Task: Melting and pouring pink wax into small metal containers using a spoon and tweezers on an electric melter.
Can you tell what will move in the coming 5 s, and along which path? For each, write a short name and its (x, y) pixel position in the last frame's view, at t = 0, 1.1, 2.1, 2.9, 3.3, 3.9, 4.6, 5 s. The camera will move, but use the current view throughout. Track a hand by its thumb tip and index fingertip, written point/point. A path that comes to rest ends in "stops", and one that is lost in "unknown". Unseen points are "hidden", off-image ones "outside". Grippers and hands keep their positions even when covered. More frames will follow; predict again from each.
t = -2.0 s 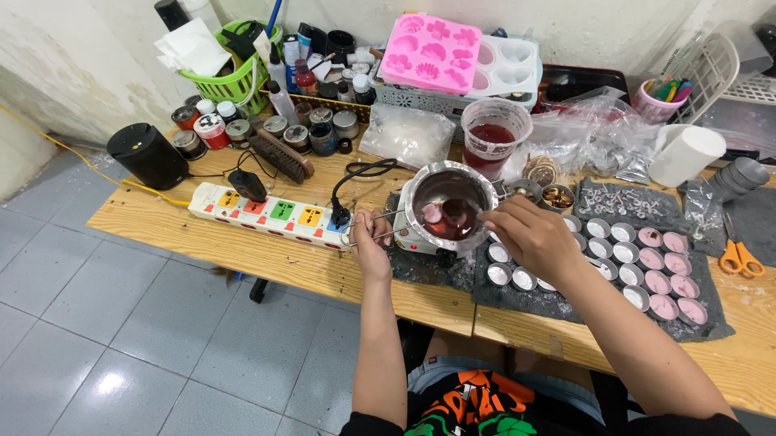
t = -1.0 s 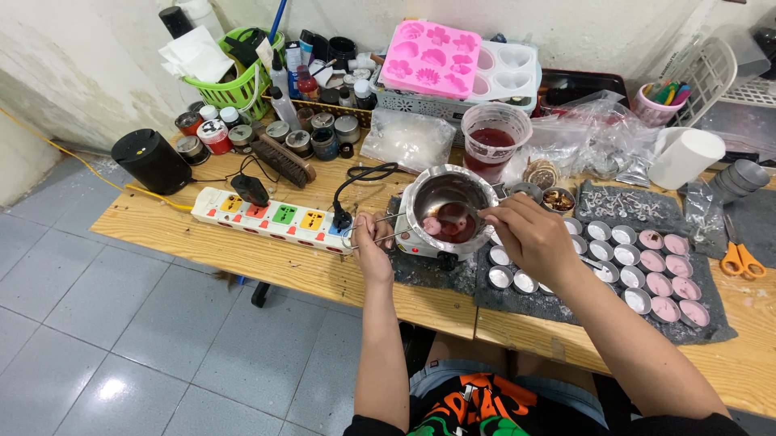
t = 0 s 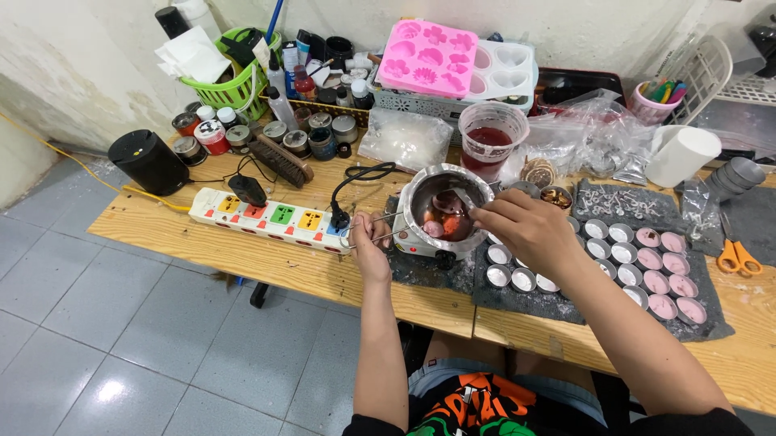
metal spoon: (462, 203) (459, 203) (456, 197) (466, 204) (469, 227) (471, 227) (479, 230) (475, 223)
right hand: (484, 226)/(476, 212) (477, 219)/(470, 206) (499, 177)/(484, 183) (516, 205)/(506, 207) (494, 229)/(492, 224) (490, 236)/(490, 229) (512, 211)/(501, 217) (524, 198)/(506, 207)

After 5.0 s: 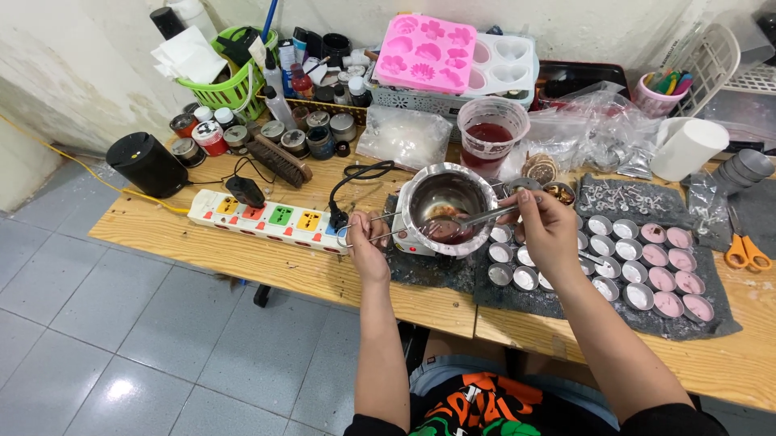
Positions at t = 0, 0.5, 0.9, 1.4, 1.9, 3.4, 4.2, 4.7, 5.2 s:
steel melting pot with wire handle: (449, 210) (445, 207) (443, 204) (444, 204) (444, 204) (435, 193) (439, 192) (450, 199) (454, 201)
metal spoon: (473, 220) (474, 223) (473, 229) (476, 222) (478, 219) (682, 181) (675, 165) (509, 211) (488, 209)
right hand: (523, 194)/(505, 204) (522, 221)/(510, 223) (517, 243)/(507, 241) (532, 224)/(515, 225) (532, 216)/(516, 218) (769, 194)/(734, 194) (704, 175)/(695, 173) (568, 219)/(557, 213) (509, 215)/(505, 209)

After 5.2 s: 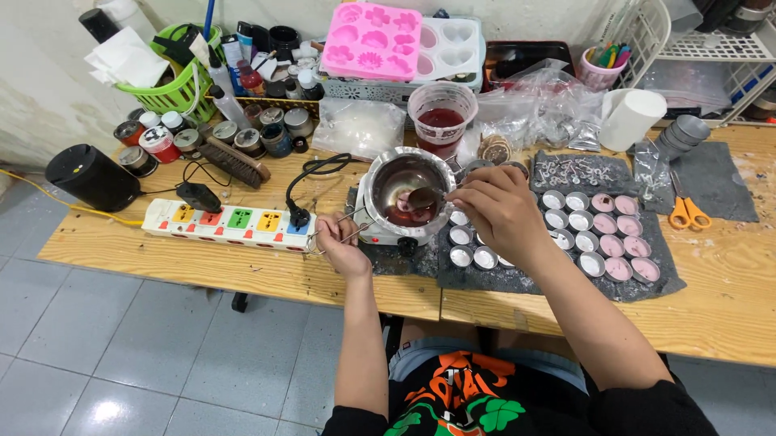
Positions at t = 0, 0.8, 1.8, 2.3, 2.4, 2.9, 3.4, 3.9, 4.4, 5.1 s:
steel melting pot with wire handle: (410, 191) (410, 193) (410, 194) (411, 194) (412, 195) (417, 204) (411, 196) (391, 181) (394, 184) (402, 191)
metal spoon: (436, 197) (426, 204) (433, 207) (432, 205) (436, 205) (436, 213) (439, 189) (409, 195) (420, 213) (420, 213)
metal tweezers: (555, 236) (555, 236) (555, 236) (555, 236) (555, 236) (555, 236) (555, 236) (555, 236) (548, 226) (540, 216)
right hand: (457, 202)/(453, 195) (451, 208)/(444, 201) (461, 185)/(450, 192) (470, 188)/(462, 187) (459, 201)/(456, 196) (465, 194)/(454, 200) (472, 175)/(461, 178) (428, 187)/(429, 183) (480, 184)/(480, 169) (532, 219)/(538, 212)

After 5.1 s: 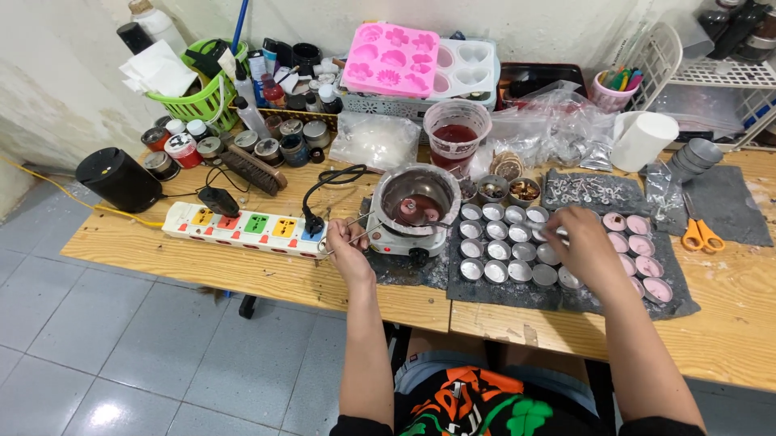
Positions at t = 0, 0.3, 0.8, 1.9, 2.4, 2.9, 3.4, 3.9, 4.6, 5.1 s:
metal tweezers: (552, 230) (490, 169) (421, 196) (448, 181) (460, 184) (514, 177) (671, 203) (652, 207) (687, 206) (672, 212)
right hand: (543, 233)/(550, 227) (505, 188)/(500, 170) (437, 200)/(441, 191) (479, 191)/(475, 184) (478, 193)/(482, 188) (525, 183)/(528, 175) (651, 201)/(660, 200) (637, 208)/(647, 206) (674, 197)/(684, 206) (655, 207)/(670, 210)

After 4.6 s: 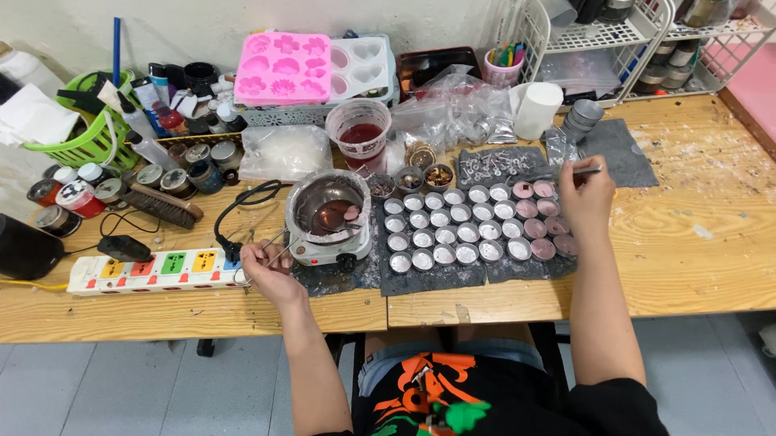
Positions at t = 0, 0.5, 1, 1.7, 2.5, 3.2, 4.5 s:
metal tweezers: (570, 173) (560, 181) (559, 183) (486, 202) (360, 193) (429, 245) (393, 245)
pink wax disc with dark center: (523, 190) (524, 189) (519, 181) (441, 208) (332, 215) (323, 211) (323, 211)
right hand: (564, 165)/(575, 172) (552, 176)/(564, 177) (560, 172)/(575, 173) (485, 193)/(498, 189) (358, 200)/(366, 191) (443, 246)/(439, 238) (370, 215)/(354, 206)

